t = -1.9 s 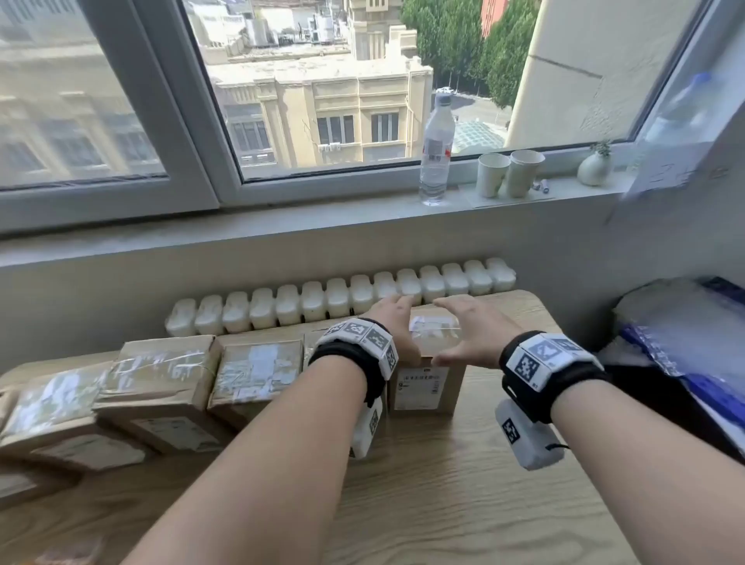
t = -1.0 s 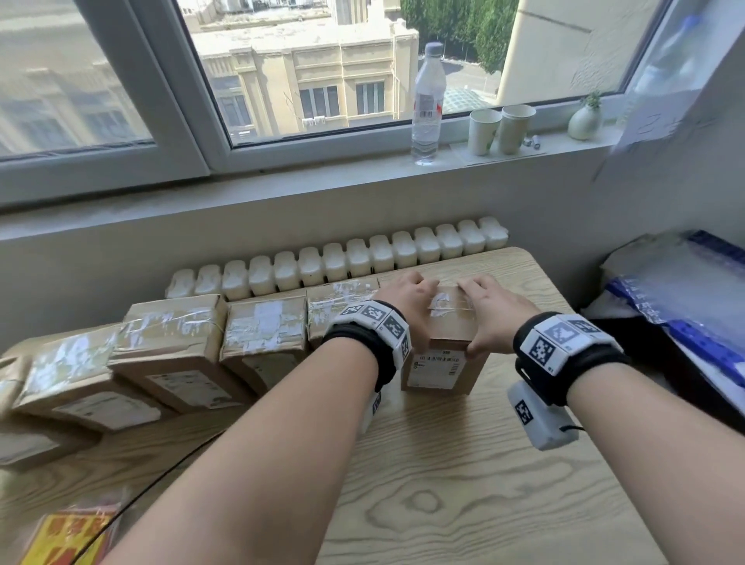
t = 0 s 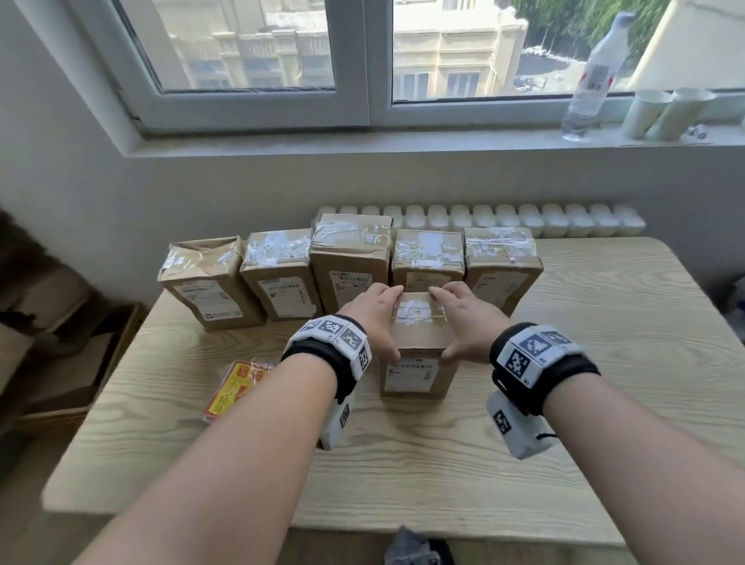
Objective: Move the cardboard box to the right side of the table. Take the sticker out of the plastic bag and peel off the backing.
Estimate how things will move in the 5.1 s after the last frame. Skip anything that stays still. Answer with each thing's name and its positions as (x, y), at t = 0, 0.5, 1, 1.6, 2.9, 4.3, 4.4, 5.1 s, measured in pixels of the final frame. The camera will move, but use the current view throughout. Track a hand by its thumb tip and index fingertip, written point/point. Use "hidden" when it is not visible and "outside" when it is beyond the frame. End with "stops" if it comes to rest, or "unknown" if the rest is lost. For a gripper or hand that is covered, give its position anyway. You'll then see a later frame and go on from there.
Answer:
tall cardboard box: (417, 346) (414, 330) stops
clear plastic bag of stickers: (236, 388) (236, 388) (236, 388) (262, 401) (209, 379) (214, 381) (210, 378) (186, 376)
yellow and red fragile sticker: hidden hidden hidden hidden hidden hidden (246, 393) (267, 384)
left hand: (399, 361)/(399, 284) (388, 349)/(383, 275) (232, 352)/(248, 339) (248, 393)/(238, 367) (208, 348)/(240, 339) (232, 388)/(227, 393) (229, 388)/(231, 389) (232, 389)/(237, 381)
right hand: (435, 364)/(433, 284) (399, 337)/(409, 272) (295, 343)/(289, 344) (309, 388)/(310, 375) (279, 349)/(298, 377) (285, 394)/(287, 390) (279, 392)/(283, 390) (288, 384)/(291, 388)

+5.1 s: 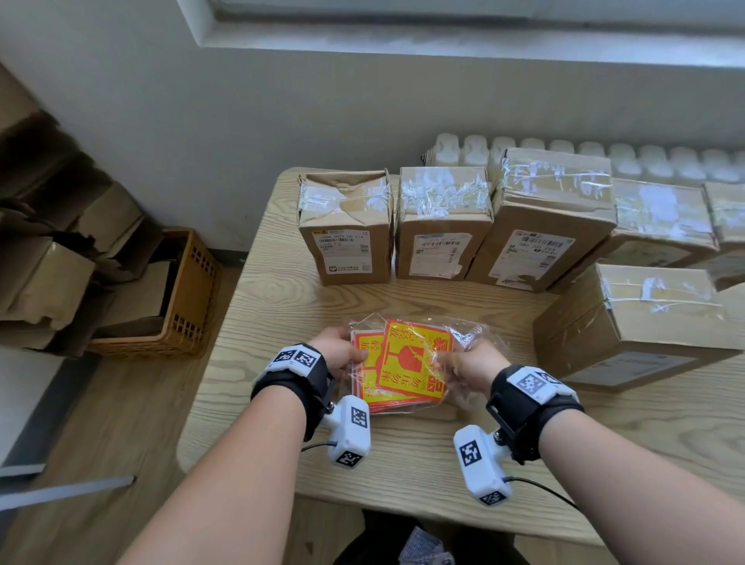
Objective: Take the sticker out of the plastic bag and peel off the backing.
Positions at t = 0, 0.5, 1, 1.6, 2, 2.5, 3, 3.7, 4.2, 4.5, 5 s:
clear plastic bag of stickers: (390, 370) (370, 368) (390, 382) stops
yellow and red fragile sticker: (414, 359) (441, 343) (491, 318) (489, 339) (462, 336) (472, 341) (463, 363) (500, 400) (498, 374) (494, 348) (445, 325)
left hand: (367, 358)/(366, 348) (322, 350)/(318, 344) (419, 286)/(420, 283) (469, 281)/(468, 289) (465, 284)/(465, 294) (454, 291)/(457, 284) (447, 302)/(457, 289) (450, 343)/(451, 335) (466, 323)/(463, 319) (484, 302)/(481, 302) (381, 303)/(399, 301)
right hand: (439, 360)/(448, 368) (462, 333)/(463, 333) (501, 279)/(489, 287) (495, 292)/(489, 296) (482, 289)/(468, 284) (490, 294)/(483, 295) (485, 301)/(467, 300) (500, 390)/(512, 350) (505, 346)/(493, 347) (499, 311)/(498, 313) (472, 307)/(467, 299)

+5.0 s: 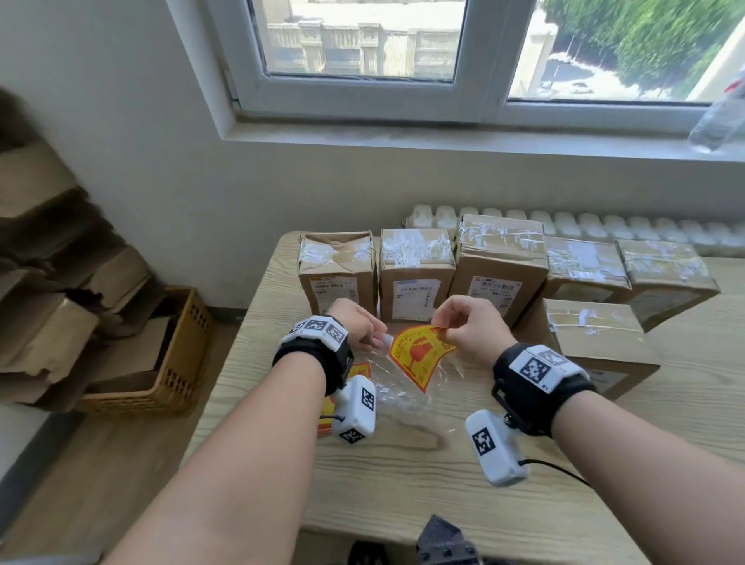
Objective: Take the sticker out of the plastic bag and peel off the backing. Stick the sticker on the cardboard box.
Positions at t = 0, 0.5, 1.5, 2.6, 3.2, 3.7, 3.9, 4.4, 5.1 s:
tall cardboard box: (591, 344) (591, 344) (591, 344) (591, 344) (591, 344) (591, 344) (591, 344) (591, 344) (610, 371)
yellow and red fragile sticker: (420, 353) (421, 352) (517, 290) (602, 325) (601, 330) (607, 330) (613, 333) (591, 331) (606, 338)
white backing paper: (387, 345) (350, 347) hidden (359, 351) stops
left hand: (367, 337)/(383, 335) (317, 338)/(329, 330) (485, 286)/(483, 280) (580, 338)/(573, 321) (585, 342)/(571, 322) (606, 348)/(579, 318) (593, 362)/(567, 330) (593, 347)/(557, 297) (581, 328)/(554, 319)
right hand: (442, 337)/(436, 328) (434, 323)/(420, 296) (542, 278)/(560, 246) (624, 344)/(629, 325) (619, 352)/(625, 330) (612, 359)/(642, 322) (628, 366)/(667, 349) (605, 349)/(596, 298) (639, 324)/(626, 334)

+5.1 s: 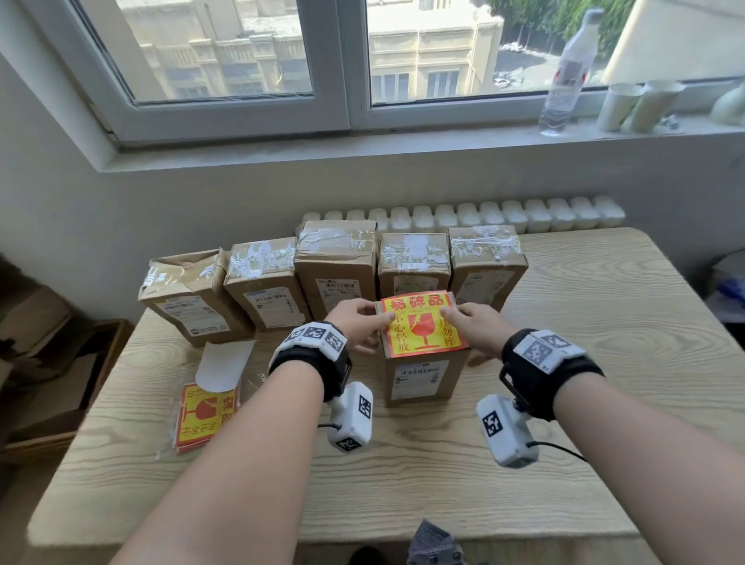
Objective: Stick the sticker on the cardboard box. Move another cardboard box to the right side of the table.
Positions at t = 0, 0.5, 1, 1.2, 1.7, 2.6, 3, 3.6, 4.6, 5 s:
tall cardboard box: (423, 353) (531, 351) (569, 276) (550, 279) stops
small taped cardboard box: (485, 264) (485, 264) (485, 264) (485, 264) (485, 264) (494, 255) (495, 264) (475, 332) (404, 350) (404, 350)
yellow and red fragile sticker: (421, 323) (548, 315) (600, 235) (580, 239) (565, 241) stops
left hand: (393, 317)/(384, 311) (517, 309)/(498, 295) (572, 232)/(570, 229) (552, 237)/(551, 230) (518, 228)/(509, 228) (475, 276)/(468, 228) (472, 285)/(472, 237) (463, 346)/(457, 286) (356, 370)/(361, 317) (217, 357)/(220, 353)
right hand: (440, 306)/(446, 316) (577, 301)/(573, 320) (628, 228)/(616, 243) (603, 235)/(591, 246) (605, 226)/(603, 220) (509, 285)/(495, 228) (501, 297)/(503, 232) (498, 348)/(489, 275) (347, 328)/(354, 291) (284, 334)/(282, 339)

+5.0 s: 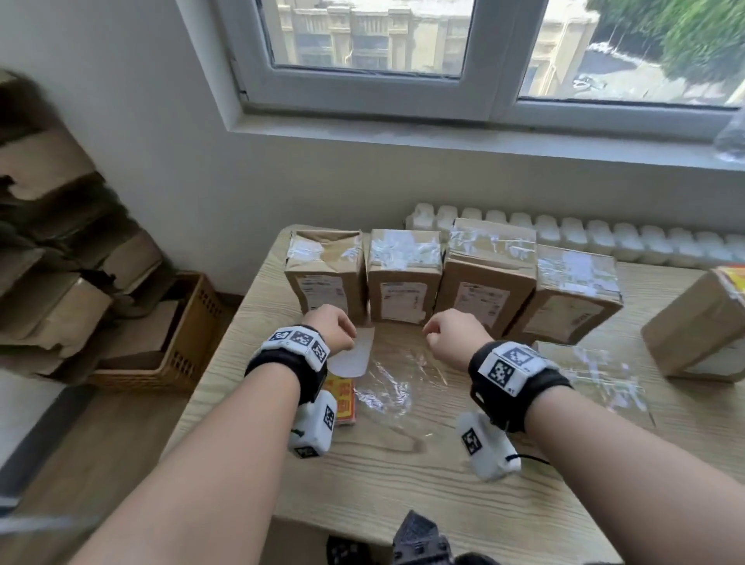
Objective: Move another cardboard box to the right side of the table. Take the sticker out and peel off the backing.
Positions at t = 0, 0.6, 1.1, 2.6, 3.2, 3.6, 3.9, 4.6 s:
clear plastic bag of stickers: (353, 396) (342, 395) (350, 390) (354, 415) (363, 415) stops
yellow and red fragile sticker: hidden hidden hidden (401, 388) (444, 328) (442, 330) (416, 334) (408, 339)
left hand: (353, 344)/(357, 340) (326, 392)/(306, 357) (360, 349)/(336, 351) (330, 398)/(329, 391) (395, 293)/(400, 308) (396, 317)/(398, 324) (398, 312)/(400, 317) (399, 315)/(402, 317)
right hand: (433, 335)/(423, 339) (422, 361)/(420, 370) (420, 377)/(407, 374) (418, 368)/(412, 370) (466, 298)/(452, 297) (460, 302)/(449, 297) (400, 309)/(413, 313) (418, 315)/(407, 323)

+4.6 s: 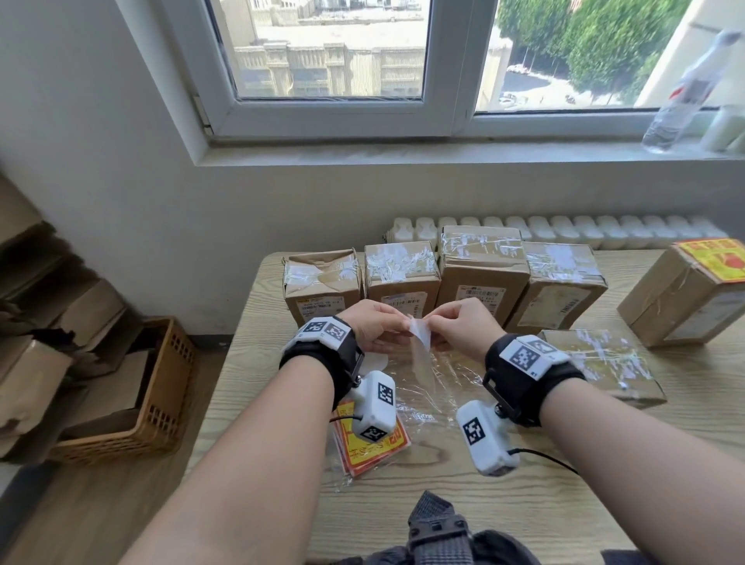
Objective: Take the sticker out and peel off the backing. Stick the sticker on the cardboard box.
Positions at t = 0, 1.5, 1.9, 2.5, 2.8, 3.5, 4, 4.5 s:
yellow and red fragile sticker: (421, 347) (447, 322) (444, 318) (510, 303) (537, 283) (610, 345) (612, 351) (602, 358)
white backing paper: hidden hidden (375, 354) hidden hidden (414, 372) stops
right hand: (426, 322)/(417, 332) (477, 303)/(470, 309) (465, 294)/(456, 300) (501, 275)/(491, 279) (563, 278)/(563, 277) (641, 346)/(648, 339) (636, 361)/(644, 355) (624, 361)/(622, 352)

